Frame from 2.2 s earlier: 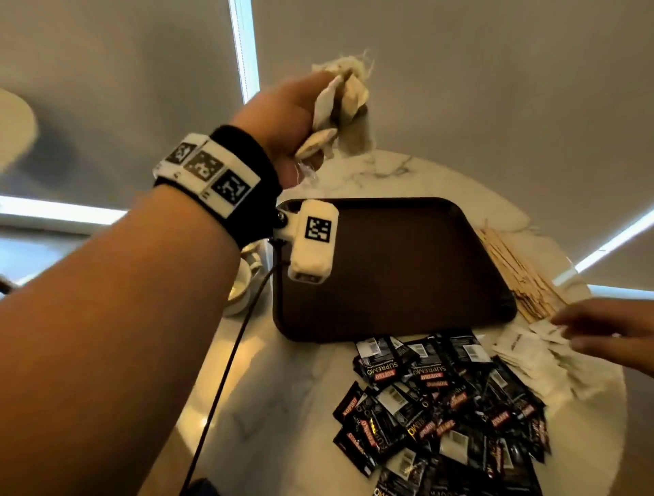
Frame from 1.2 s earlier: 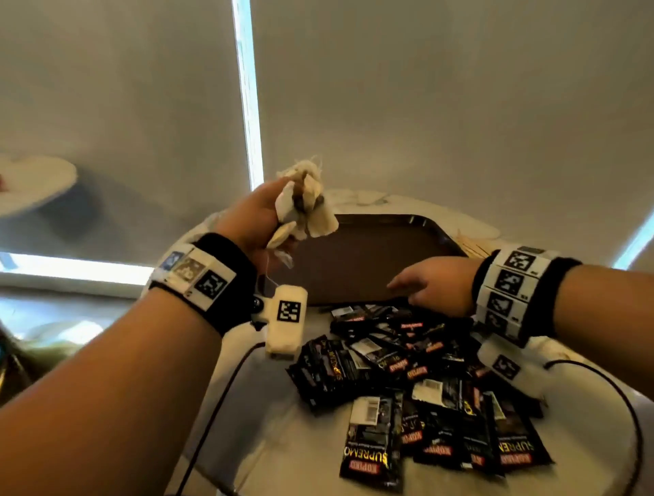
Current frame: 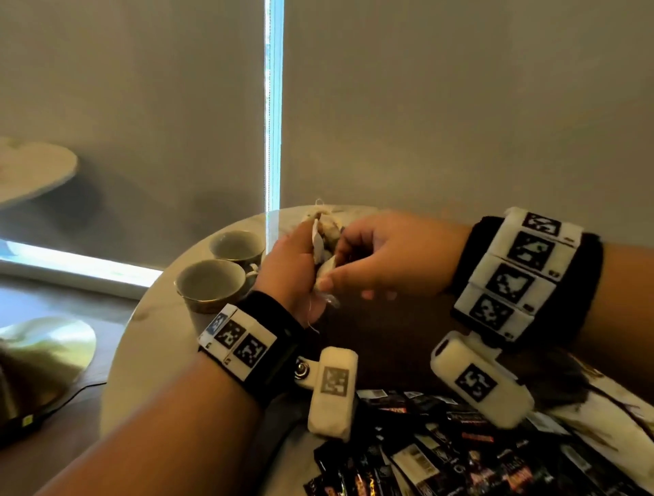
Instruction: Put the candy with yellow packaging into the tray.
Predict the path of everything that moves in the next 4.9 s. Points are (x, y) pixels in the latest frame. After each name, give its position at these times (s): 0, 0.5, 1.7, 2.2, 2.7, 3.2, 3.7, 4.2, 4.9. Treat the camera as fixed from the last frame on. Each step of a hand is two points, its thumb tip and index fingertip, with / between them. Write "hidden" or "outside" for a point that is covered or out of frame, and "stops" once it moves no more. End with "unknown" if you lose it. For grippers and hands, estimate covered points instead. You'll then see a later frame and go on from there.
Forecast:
bunch of tea bags: (325, 237) (324, 243) (335, 270) (330, 271) (303, 246) (331, 306) (334, 311) (333, 307) (325, 273)
small white tea bag: hidden (354, 235) (352, 216) (331, 214) (355, 269) (321, 259) (303, 253) (299, 254) hidden
left hand: (321, 239)/(337, 240) (307, 222)/(323, 223) (330, 242)/(337, 231) (332, 237)/(335, 238) (286, 207)/(300, 217) (333, 270)/(332, 282) (338, 278)/(334, 288) (334, 272)/(334, 282) (313, 230)/(336, 245)
right hand: (312, 286)/(329, 274) (365, 233)/(355, 227) (351, 222)/(348, 203) (342, 230)/(345, 204) (372, 277)/(356, 268) (345, 270)/(330, 259) (321, 278)/(308, 266) (320, 274)/(301, 262) (324, 279)/(306, 248)

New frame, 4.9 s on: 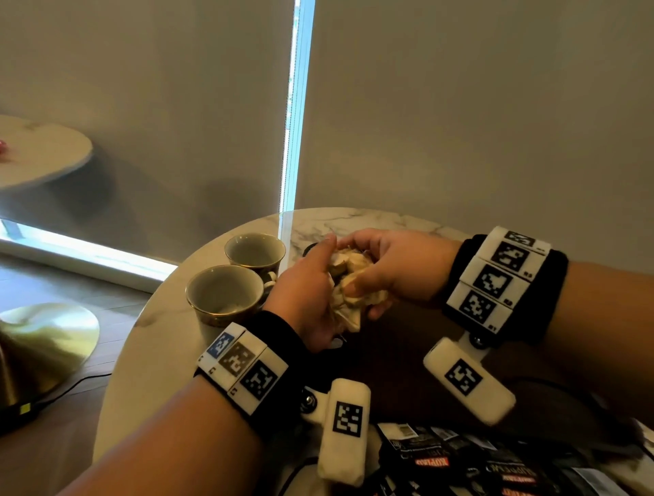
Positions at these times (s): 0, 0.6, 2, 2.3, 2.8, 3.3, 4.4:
bunch of tea bags: (349, 286) (340, 268) (338, 266) (368, 303) (353, 307) (354, 307) (344, 282)
cream tea bag: hidden (366, 265) (408, 240) (400, 246) (341, 260) (323, 259) (323, 259)
left hand: (340, 239)/(363, 256) (351, 247)/(351, 236) (344, 256)/(340, 242) (383, 302)/(372, 288) (354, 308)/(350, 298) (354, 309)/(350, 299) (348, 270)/(356, 268)
right hand: (350, 294)/(331, 258) (361, 255)/(365, 243) (411, 243)/(405, 221) (409, 250)/(408, 230) (372, 261)/(345, 254) (361, 265)/(333, 252) (386, 287)/(376, 271)

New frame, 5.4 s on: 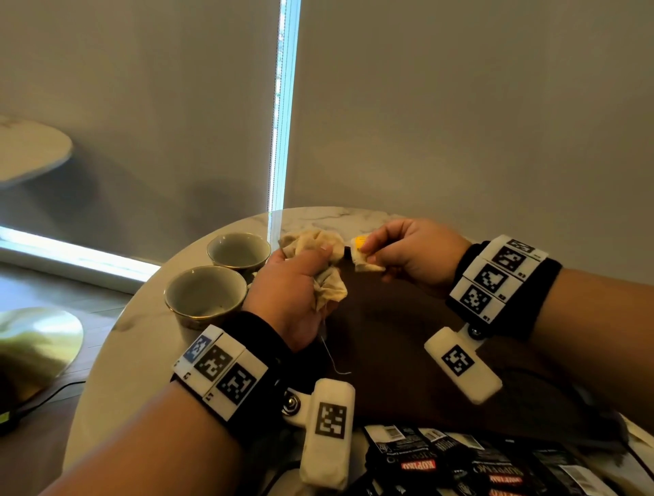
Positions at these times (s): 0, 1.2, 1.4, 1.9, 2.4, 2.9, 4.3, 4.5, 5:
bunch of tea bags: (320, 268) (331, 296) (330, 297) (331, 297) (335, 300) (332, 304) (333, 300) (332, 299) (329, 286)
tea bag with yellow tag: (364, 255) (334, 262) (330, 257) (332, 259) (330, 258) hidden (329, 258) stops
left hand: (330, 249)/(323, 238) (330, 291)/(325, 284) (330, 292)/(325, 286) (333, 289)/(325, 285) (333, 298)/(332, 291) (332, 299)/(334, 295) (332, 295)/(329, 289) (333, 292)/(328, 285) (328, 260)/(341, 262)
right hand: (369, 267)/(366, 255) (355, 290)/(329, 277) (345, 287)/(323, 276) (365, 260)/(345, 251) (351, 271)/(325, 263) (329, 285)/(306, 270) (351, 273)/(335, 274) (343, 270)/(328, 269) (344, 269)/(336, 253)

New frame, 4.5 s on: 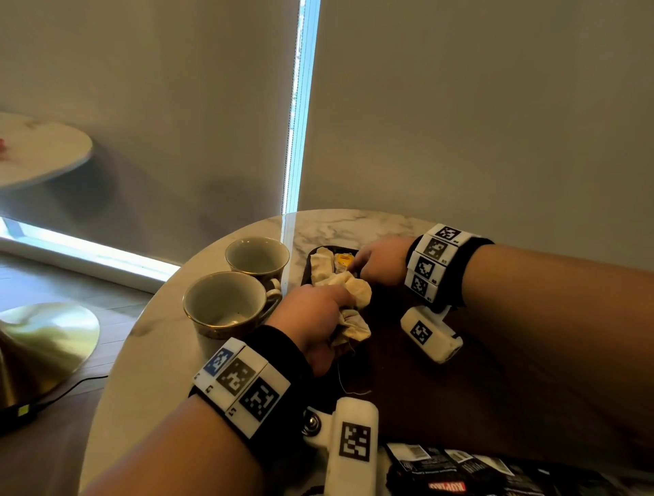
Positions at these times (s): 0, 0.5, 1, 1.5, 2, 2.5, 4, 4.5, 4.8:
bunch of tea bags: (350, 307) (349, 294) (343, 293) (351, 302) (371, 326) (366, 323) (371, 331) (359, 299) (354, 293)
white tea bag: hidden (365, 269) (375, 263) (400, 251) (341, 265) (317, 277) (319, 263) stops
white tea bag with string: hidden hidden hidden hidden hidden hidden hidden (364, 323) (357, 353)
left hand: (352, 300)/(347, 292) (349, 267)/(362, 269) (342, 267)/(347, 267) (353, 289)/(355, 290) (371, 323)/(373, 327) (368, 323)/(371, 325) (368, 328)/(366, 324) (367, 283)/(373, 276) (358, 280)/(362, 276)
right hand: (361, 276)/(346, 274) (364, 277)/(357, 260) (395, 249)/(392, 241) (399, 243)/(385, 229) (351, 253)/(335, 245) (344, 254)/(330, 260) (348, 251)/(325, 253) (371, 289)/(371, 276) (382, 277)/(383, 268)

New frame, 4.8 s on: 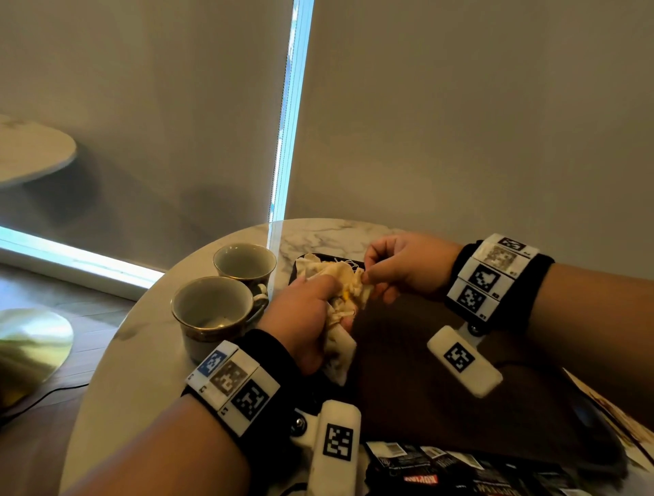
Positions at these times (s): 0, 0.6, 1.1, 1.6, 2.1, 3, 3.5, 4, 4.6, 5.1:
bunch of tea bags: (338, 299) (330, 297) (329, 288) (328, 292) (326, 283) (331, 306) (329, 304) (330, 301) (337, 306) (330, 300)
tea bag with yellow tag: (359, 287) (364, 274) (356, 291) (365, 279) (357, 290) (331, 270) stops
white tea bag with string: (339, 356) (355, 398) (355, 398) (355, 398) (355, 398) (355, 398) (355, 398) (355, 398) (353, 394) (383, 295)
left hand: (342, 286)/(346, 282) (339, 278)/(337, 280) (343, 287)/(335, 271) (337, 278)/(330, 273) (340, 277)/(324, 267) (323, 282)/(332, 291) (321, 267)/(338, 285) (323, 264)/(340, 278) (332, 283)/(327, 266) (337, 264)/(334, 272)
right hand: (365, 283)/(366, 274) (375, 279)/(373, 269) (366, 268)/(360, 281) (360, 272)/(362, 261) (361, 280)/(354, 273) (355, 282)/(330, 271) (352, 292)/(331, 289) (352, 369)/(353, 352) (353, 401)/(340, 383) (391, 304)/(377, 297)

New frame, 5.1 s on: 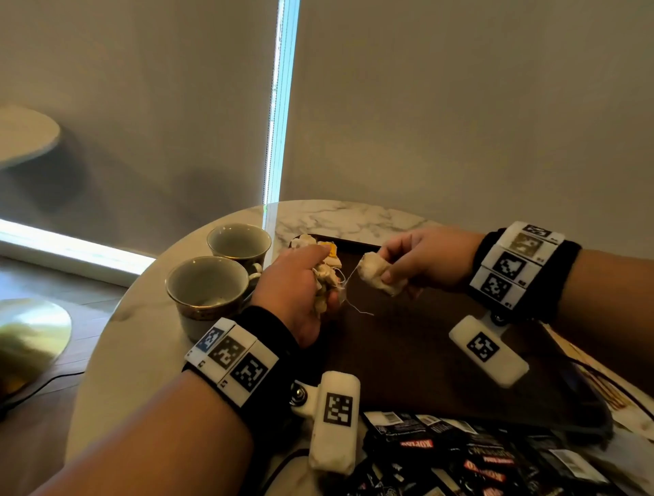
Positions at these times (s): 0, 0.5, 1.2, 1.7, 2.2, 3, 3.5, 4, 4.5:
bunch of tea bags: (326, 279) (342, 291) (338, 282) (341, 283) (336, 283) (341, 306) (339, 305) (338, 305) (334, 301)
white tea bag with string: (378, 273) (382, 242) (365, 246) (358, 252) (355, 247) (309, 246) (300, 260) (300, 253) (300, 253)
left hand: (331, 243)/(329, 251) (359, 261)/(359, 264) (344, 251)/(337, 250) (355, 246)/(346, 255) (344, 257)/(330, 257) (345, 296)/(344, 297) (342, 296)/(340, 297) (337, 294)/(341, 293) (336, 289)/(338, 287)
right hand: (387, 282)/(373, 275) (389, 246)/(374, 240) (364, 256)/(368, 244) (357, 257)/(353, 232) (358, 251)/(356, 245) (320, 251)/(313, 239) (325, 250)/(315, 243) (336, 261)/(308, 273) (330, 239)/(309, 258)

